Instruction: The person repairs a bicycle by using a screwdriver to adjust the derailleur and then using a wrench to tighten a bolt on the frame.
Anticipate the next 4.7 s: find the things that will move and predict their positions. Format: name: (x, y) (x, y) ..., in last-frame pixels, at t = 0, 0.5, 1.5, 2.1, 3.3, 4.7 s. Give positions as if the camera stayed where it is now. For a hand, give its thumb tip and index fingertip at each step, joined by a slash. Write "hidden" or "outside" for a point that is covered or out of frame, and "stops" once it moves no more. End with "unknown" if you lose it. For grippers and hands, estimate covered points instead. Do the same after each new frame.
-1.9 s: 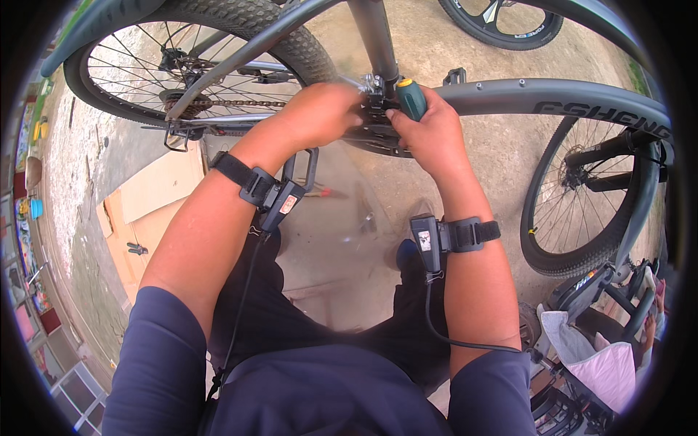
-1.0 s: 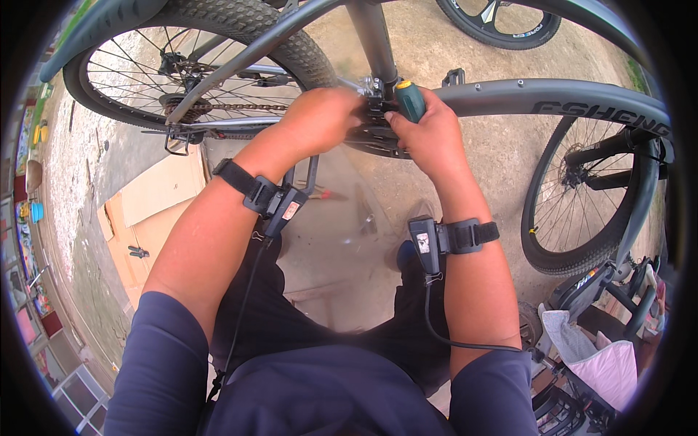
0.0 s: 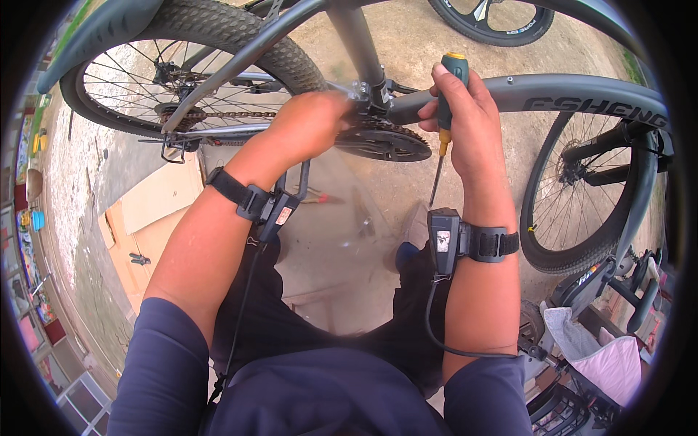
green and yellow screwdriver: (445, 129) (532, 148) (456, 82) (454, 78) (455, 77) (455, 71)
right hand: (437, 69)/(431, 77) (589, 133)/(569, 114) (518, 85)/(511, 81) (510, 84)/(503, 82) (511, 83)/(502, 80) (521, 76)/(505, 67)

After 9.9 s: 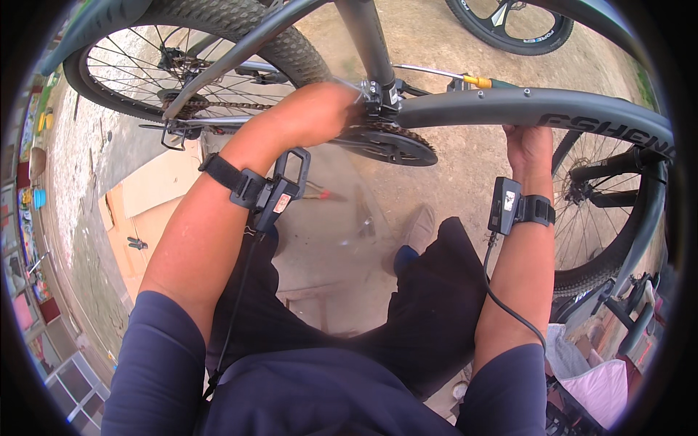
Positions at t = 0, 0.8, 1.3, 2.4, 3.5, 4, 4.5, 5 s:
left hand: (343, 112)/(346, 110) (345, 112)/(345, 112) (337, 115)/(349, 112) (333, 126)/(346, 111) (344, 132)/(351, 115) (366, 109)/(365, 83) (367, 107)/(366, 90) (370, 105)/(366, 89)
right hand: (530, 94)/(522, 88) (527, 92)/(519, 89) (524, 95)/(513, 89) (516, 93)/(510, 85) (525, 97)/(514, 93) (534, 103)/(519, 89) stops

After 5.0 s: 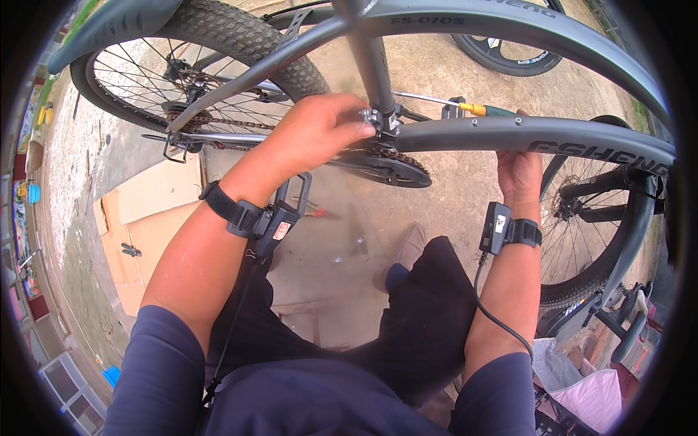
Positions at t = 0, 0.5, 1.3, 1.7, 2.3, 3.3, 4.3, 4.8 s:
green and yellow screwdriver: (470, 108) (466, 111) (446, 101) (448, 102) (462, 108) (467, 111) (511, 163) (511, 162)
left hand: (369, 131)/(365, 114) (367, 132)/(363, 114) (353, 126)/(351, 109) (340, 118)/(341, 101) (365, 134)/(363, 115) (371, 136)/(367, 115) (374, 133)/(370, 118) (373, 130)/(371, 117)
right hand: (527, 123)/(515, 111) (513, 120)/(504, 113) (498, 119)/(491, 119) (490, 118)/(489, 108) (498, 117)/(501, 112) (496, 121)/(499, 115) (522, 182)/(538, 173) (535, 199)/(550, 172)

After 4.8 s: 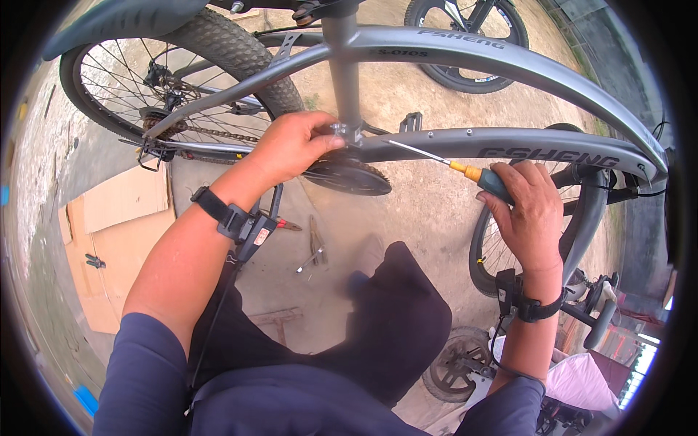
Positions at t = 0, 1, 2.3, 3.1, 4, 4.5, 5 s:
green and yellow screwdriver: (462, 168) (482, 224) (426, 127) (419, 126) stops
left hand: (339, 142)/(338, 131) (336, 145)/(334, 128) (332, 145)/(328, 127) (331, 145)/(329, 127) (326, 142)/(325, 112) (395, 85)/(434, 38) (459, 71)/(450, 42)
right hand: (486, 198)/(499, 175) (493, 246)/(502, 229) (477, 138)/(467, 135) (475, 134)/(458, 129) (458, 124)/(454, 124) stops

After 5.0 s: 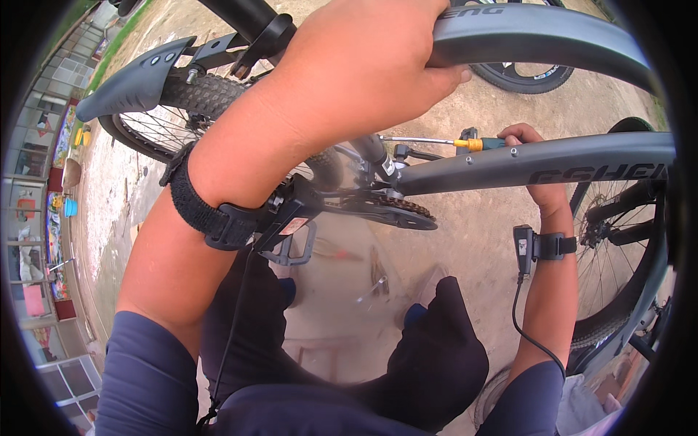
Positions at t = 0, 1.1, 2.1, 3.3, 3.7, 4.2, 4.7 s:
green and yellow screwdriver: (466, 143) (464, 141) (466, 142) (518, 129) (538, 237) (389, 259) (391, 252)
left hand: (462, 70)/(440, 32) (458, 56)/(433, 31) (452, 58)/(440, 25) (443, 61)/outside (284, 172)/(289, 156) (342, 186)/(346, 180) (366, 179)/(364, 184)
right hand: (504, 140)/(501, 139) (504, 120)/(507, 149) (499, 130)/(503, 149) (553, 145)/(549, 155) (575, 225)/(579, 227) (401, 206)/(404, 204) (400, 196)/(404, 191)

